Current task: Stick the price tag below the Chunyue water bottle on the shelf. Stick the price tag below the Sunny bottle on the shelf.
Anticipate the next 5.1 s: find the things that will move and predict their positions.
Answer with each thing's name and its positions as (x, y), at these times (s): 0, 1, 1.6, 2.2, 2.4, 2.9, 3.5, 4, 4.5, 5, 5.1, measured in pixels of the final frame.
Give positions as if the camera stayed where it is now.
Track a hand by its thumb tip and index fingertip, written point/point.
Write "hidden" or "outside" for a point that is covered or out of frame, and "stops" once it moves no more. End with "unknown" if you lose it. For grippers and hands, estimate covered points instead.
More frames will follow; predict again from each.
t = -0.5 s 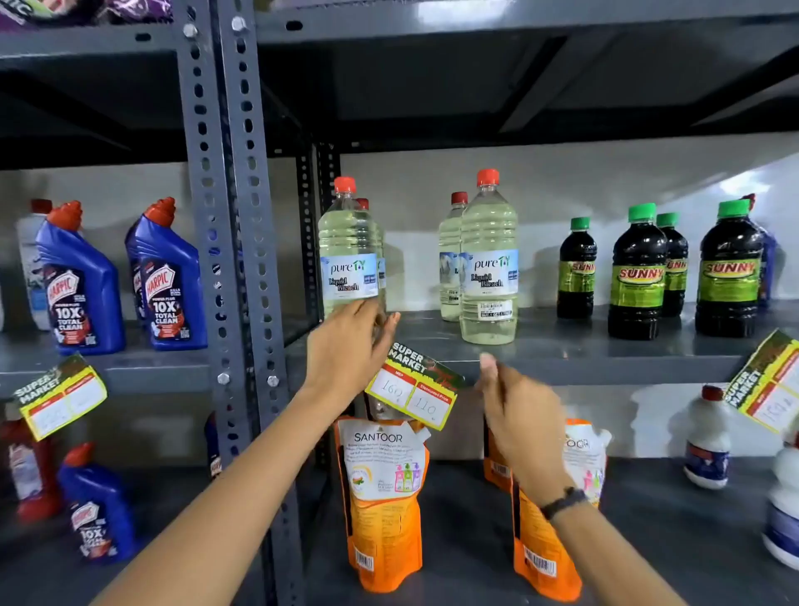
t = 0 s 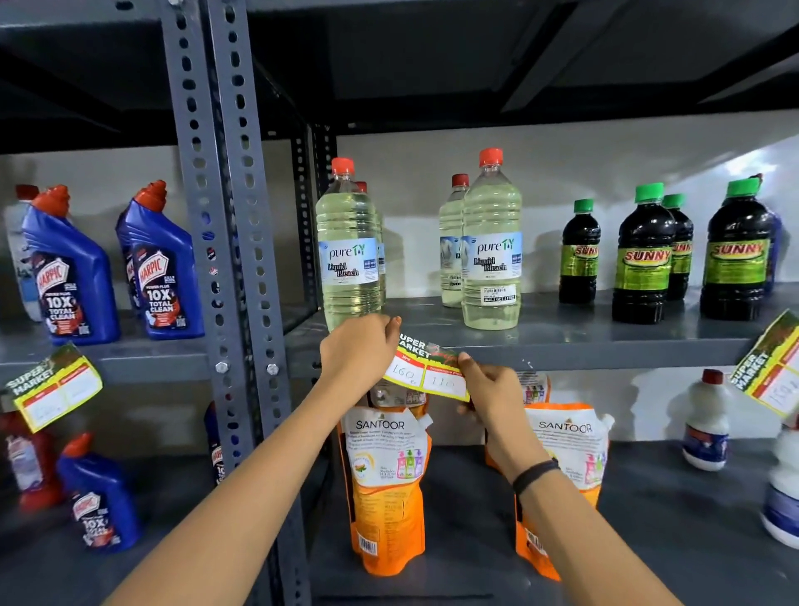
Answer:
yellow supermarket price tag (160/110 Rs): (427, 369) (435, 391) (444, 376) (429, 379) stops
yellow supermarket price tag (150/75 Rs): (773, 365) (773, 365) (773, 365) (773, 365) (773, 365) (745, 365) (776, 363) (770, 390) (795, 368) stops
left hand: (395, 312)/(383, 347) (411, 362)/(392, 376) (439, 344)/(422, 335) (485, 344)/(471, 330) (602, 353)/(596, 342) (738, 374)/(734, 389) (757, 332)/(747, 350) (736, 363)/(728, 374) (749, 342)/(735, 351) (756, 335)/(732, 336) (755, 335)/(732, 337)
right hand: (459, 352)/(453, 387) (467, 368)/(473, 376) (465, 347)/(481, 337) (597, 341)/(598, 334) (724, 337)/(718, 333) (781, 325)/(769, 300) outside (788, 366)/(796, 363) (798, 342)/outside (789, 335)/(778, 328) (785, 332)/(778, 329)

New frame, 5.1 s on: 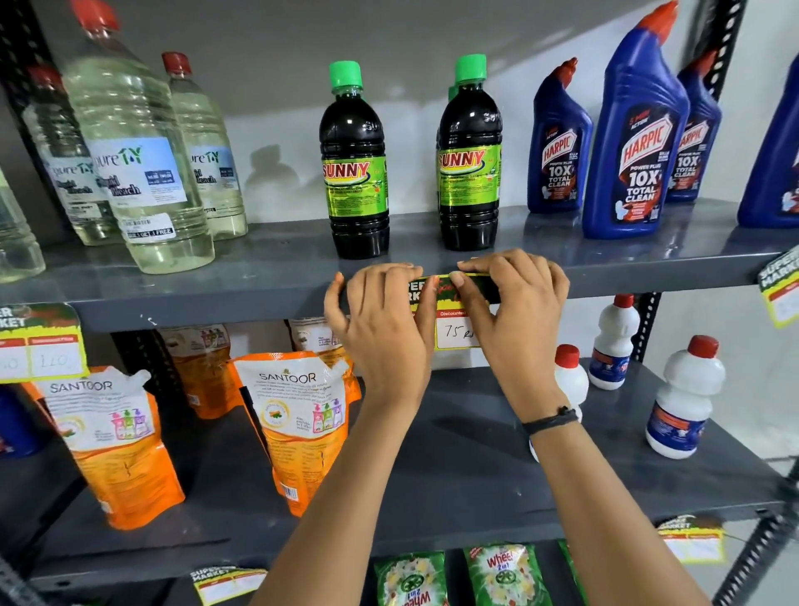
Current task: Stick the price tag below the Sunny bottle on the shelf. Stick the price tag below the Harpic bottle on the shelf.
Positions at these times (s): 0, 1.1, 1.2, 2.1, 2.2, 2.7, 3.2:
yellow supermarket price tag (150/75 Rs): (447, 312) (534, 312) stops
yellow supermarket price tag (120/90 Rs): (782, 285) outside outside outside outside outside outside
left hand: (425, 272)/(414, 274) (761, 283)/(740, 280) (774, 289)/(749, 283) (757, 298)/(755, 305) (750, 300)/(748, 306) (747, 291)/(737, 300) (757, 272)/(749, 265)
right hand: (459, 267)/(464, 262) outside outside outside outside outside outside

